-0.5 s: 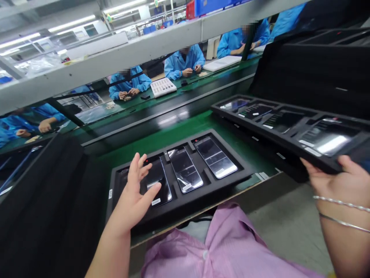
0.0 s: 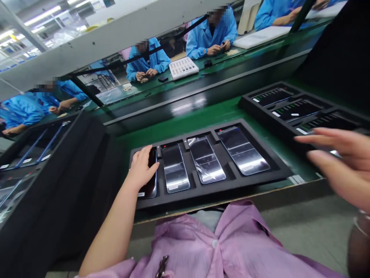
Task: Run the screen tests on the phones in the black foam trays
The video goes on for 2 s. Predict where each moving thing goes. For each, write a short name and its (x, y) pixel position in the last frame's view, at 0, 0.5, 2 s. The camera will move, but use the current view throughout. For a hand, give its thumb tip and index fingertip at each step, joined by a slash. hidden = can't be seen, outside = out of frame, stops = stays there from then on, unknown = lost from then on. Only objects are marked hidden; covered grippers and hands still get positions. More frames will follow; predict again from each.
left hand: (157, 162)/(153, 147) (155, 163)/(154, 149) (182, 156)/(186, 141)

